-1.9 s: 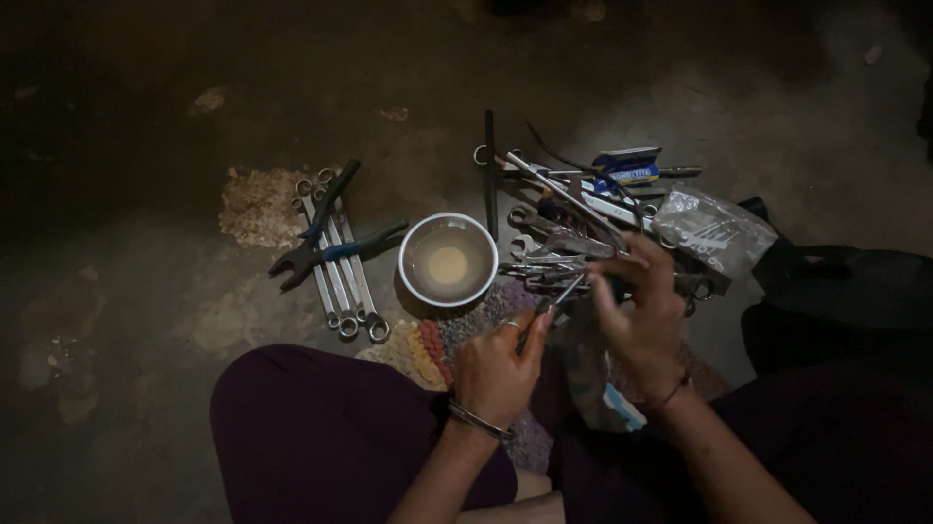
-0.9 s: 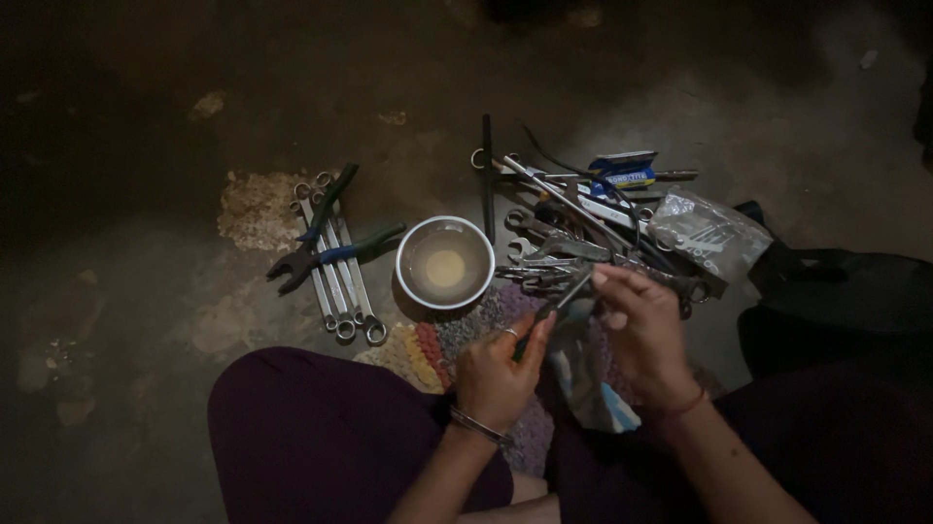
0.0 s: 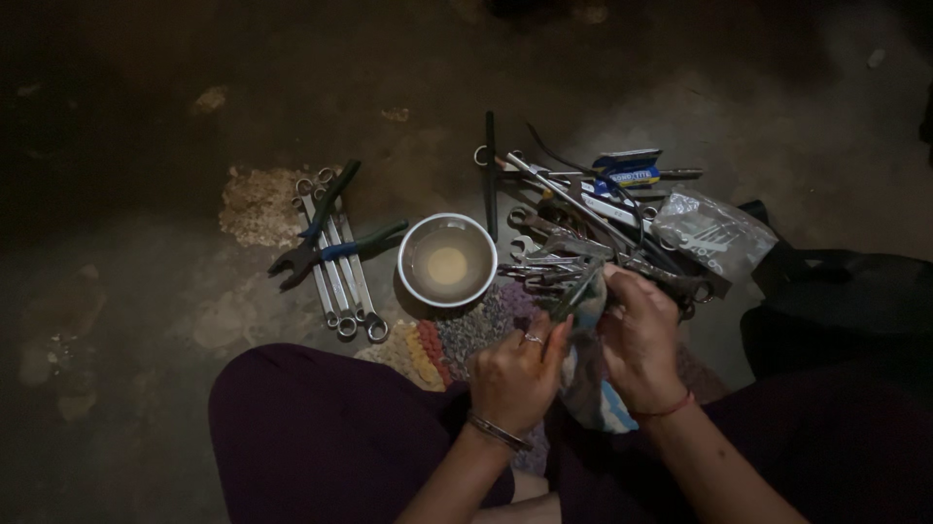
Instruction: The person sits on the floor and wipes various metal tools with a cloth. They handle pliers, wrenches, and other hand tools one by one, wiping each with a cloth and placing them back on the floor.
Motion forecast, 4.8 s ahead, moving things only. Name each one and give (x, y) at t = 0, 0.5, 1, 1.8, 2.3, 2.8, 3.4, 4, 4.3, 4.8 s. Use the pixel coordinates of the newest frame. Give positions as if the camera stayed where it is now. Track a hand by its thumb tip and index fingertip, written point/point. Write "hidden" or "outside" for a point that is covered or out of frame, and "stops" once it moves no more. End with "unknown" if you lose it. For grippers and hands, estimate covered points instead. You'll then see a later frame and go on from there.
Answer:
green-handled screwdriver: (558, 316) (554, 319) (552, 342) (548, 330) (553, 330) (553, 329) (541, 326) (542, 328) stops
left hand: (563, 332)/(549, 319) (561, 325)/(545, 313) (550, 325)/(571, 345) (568, 334)/(556, 315) (565, 336)/(547, 315) (563, 334)/(541, 313) (559, 320)/(546, 307) (565, 326)/(544, 312) (568, 331)/(547, 318) (572, 334)/(547, 307)
right hand: (615, 274)/(600, 268) (607, 277)/(598, 271) (592, 274)/(584, 273) (597, 281)/(592, 273) (597, 286)/(592, 277) (592, 291)/(589, 280) (607, 280)/(604, 269) stops

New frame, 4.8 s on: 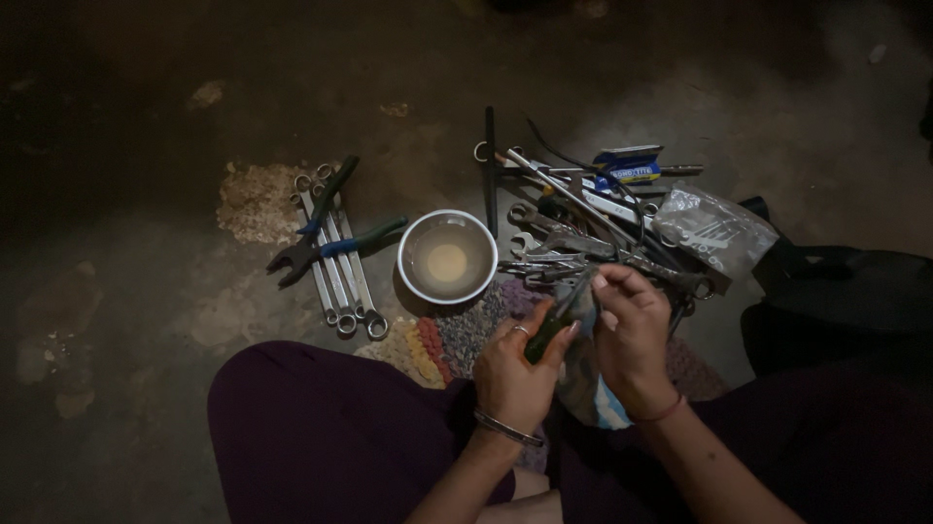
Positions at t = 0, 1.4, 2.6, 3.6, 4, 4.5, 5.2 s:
green-handled screwdriver: (548, 329) (549, 321) (538, 323) (541, 323) (537, 325) (525, 325) (535, 325)
blue and white striped cloth: (588, 367) (588, 372) (589, 365) (590, 369) (590, 352) (583, 346) (586, 364)
left hand: (573, 331)/(548, 304) (555, 330)/(543, 301) (554, 326)/(538, 301) (547, 331)/(538, 307) (560, 327)/(540, 311) (542, 308)/(539, 302) (553, 324)/(543, 304)
right hand: (602, 280)/(597, 271) (590, 278)/(590, 275) (591, 283)/(613, 254) (586, 296)/(608, 269) (605, 269)/(623, 245) (601, 282)/(599, 264) (590, 287)/(590, 272)

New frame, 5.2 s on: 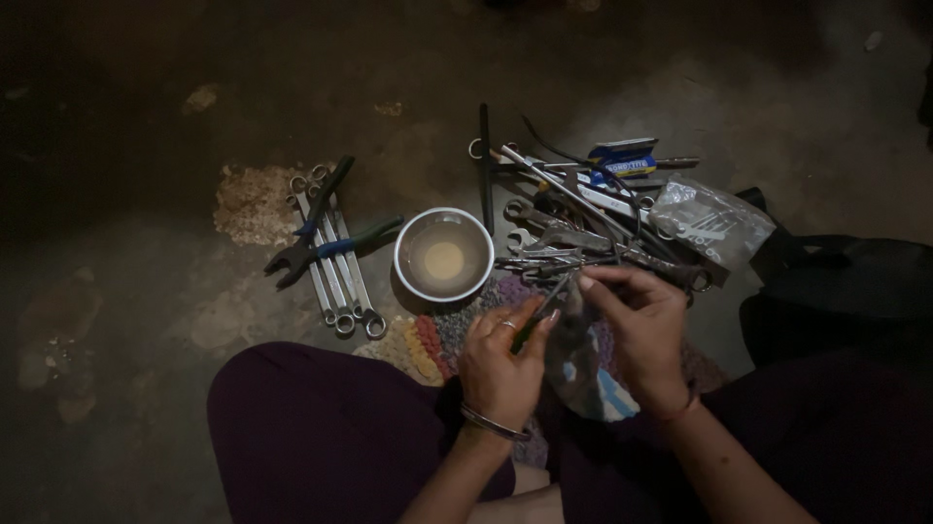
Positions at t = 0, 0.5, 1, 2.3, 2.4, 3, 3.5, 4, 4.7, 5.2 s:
green-handled screwdriver: (532, 323) (542, 318) (543, 317) (545, 314) (547, 313) (551, 312) (545, 310) (551, 313) (546, 312) (552, 320)

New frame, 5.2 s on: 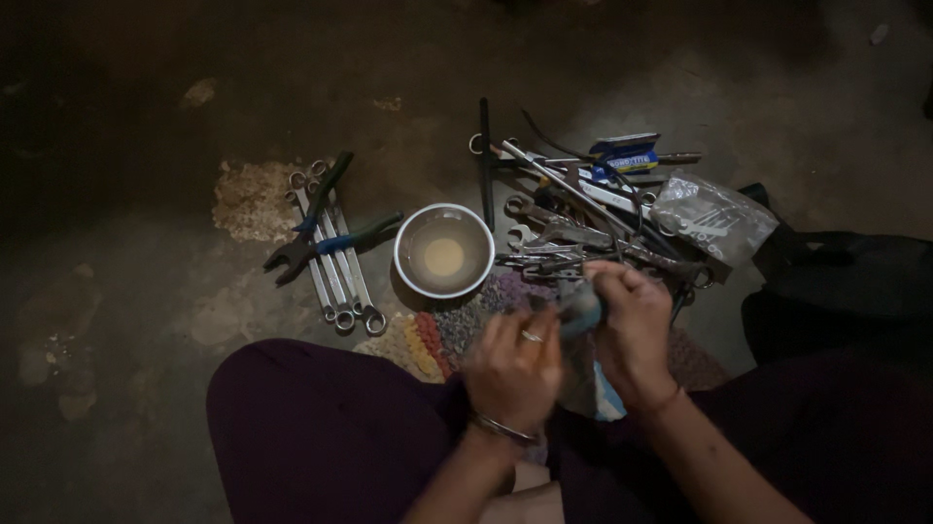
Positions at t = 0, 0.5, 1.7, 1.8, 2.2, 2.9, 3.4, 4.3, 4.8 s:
green-handled screwdriver: (553, 316) (539, 307) (547, 309) (549, 309) (546, 310) (536, 312) (533, 312) (526, 350) (545, 315)
left hand: (552, 322)/(545, 311) (542, 317)/(534, 298) (544, 323)/(542, 299) (540, 333)/(541, 301) (541, 328)/(538, 305) (529, 328)/(533, 305) (532, 322)/(528, 309) (533, 310)/(551, 327) (548, 331)/(543, 309)
right hand: (597, 275)/(589, 266) (603, 273)/(595, 254) (589, 288)/(577, 284) (586, 286)/(576, 285) (584, 288)/(572, 299) (568, 286)/(560, 280) (571, 289)/(564, 275) (585, 281)/(574, 275) (577, 280)/(569, 282)

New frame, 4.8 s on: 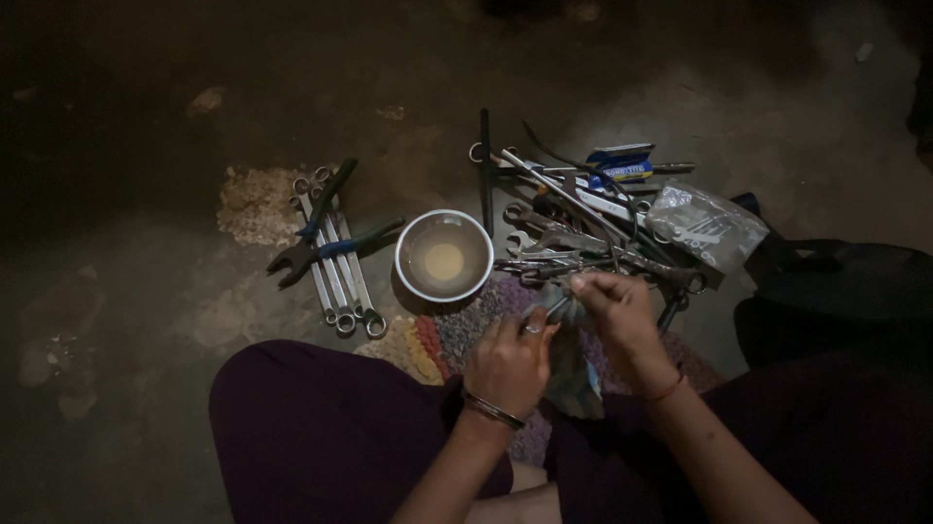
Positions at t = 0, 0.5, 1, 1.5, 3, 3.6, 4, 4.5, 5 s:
green-handled screwdriver: (545, 317) (530, 338) (540, 332) hidden (546, 323) (549, 309) (572, 311) (560, 316) (561, 310)
blue and white striped cloth: (576, 357) (570, 339) (559, 342) (558, 335) (553, 332) (547, 334) (540, 311) (545, 319) (545, 332)
left hand: (549, 332)/(543, 311) (532, 299)/(538, 300) (534, 303)/(530, 297) (540, 311)/(515, 269) (534, 314)/(545, 348) (530, 301)/(533, 332) (556, 321)/(543, 331) (540, 310)/(545, 340) (544, 289)/(550, 334)
right hand: (577, 283)/(569, 285) (593, 272)/(581, 269) (563, 307)/(568, 290) (565, 303)/(560, 300) (573, 299)/(565, 295) (570, 299)/(564, 292) (588, 286)/(579, 284) (579, 291)/(568, 286) (578, 290)/(569, 290)

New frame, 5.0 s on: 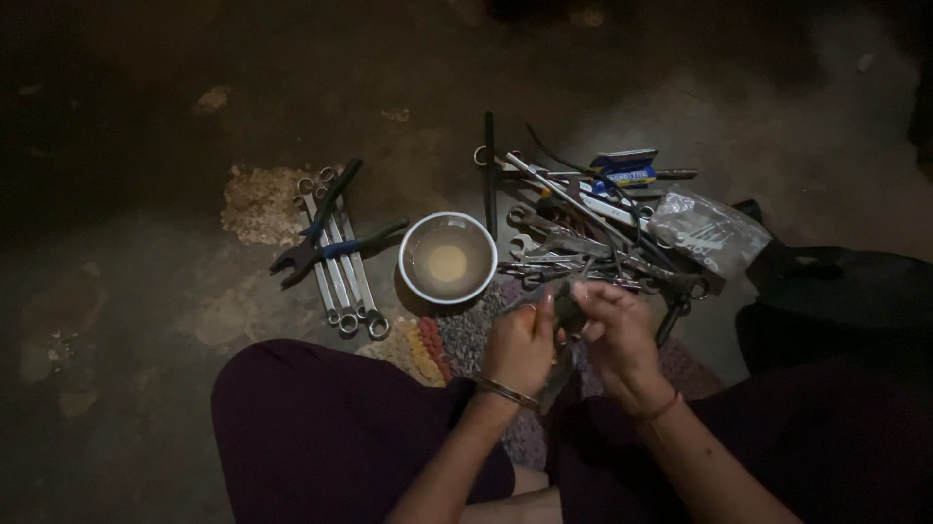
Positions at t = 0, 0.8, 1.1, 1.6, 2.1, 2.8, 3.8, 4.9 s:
green-handled screwdriver: (567, 310) (582, 311) (588, 312) (579, 314) (535, 348) (361, 279) (346, 278) (352, 269)
blue and white striped cloth: (551, 332) (559, 316) (565, 305) (566, 299) (592, 286) (524, 290) (507, 310) (579, 345)
left hand: (551, 290)/(556, 334) (549, 308)/(543, 303) (572, 312)/(560, 304) (559, 300)/(533, 296) (535, 295)/(547, 321) (362, 249)/(353, 263) (358, 251)/(329, 256) (563, 255)/(564, 250)
right hand: (584, 291)/(575, 290) (579, 309)/(581, 299) (603, 293)/(608, 290) (593, 307)/(598, 299) (641, 278)/(644, 262) (536, 319)/(539, 314) (550, 312)/(553, 304) (634, 291)/(641, 287)

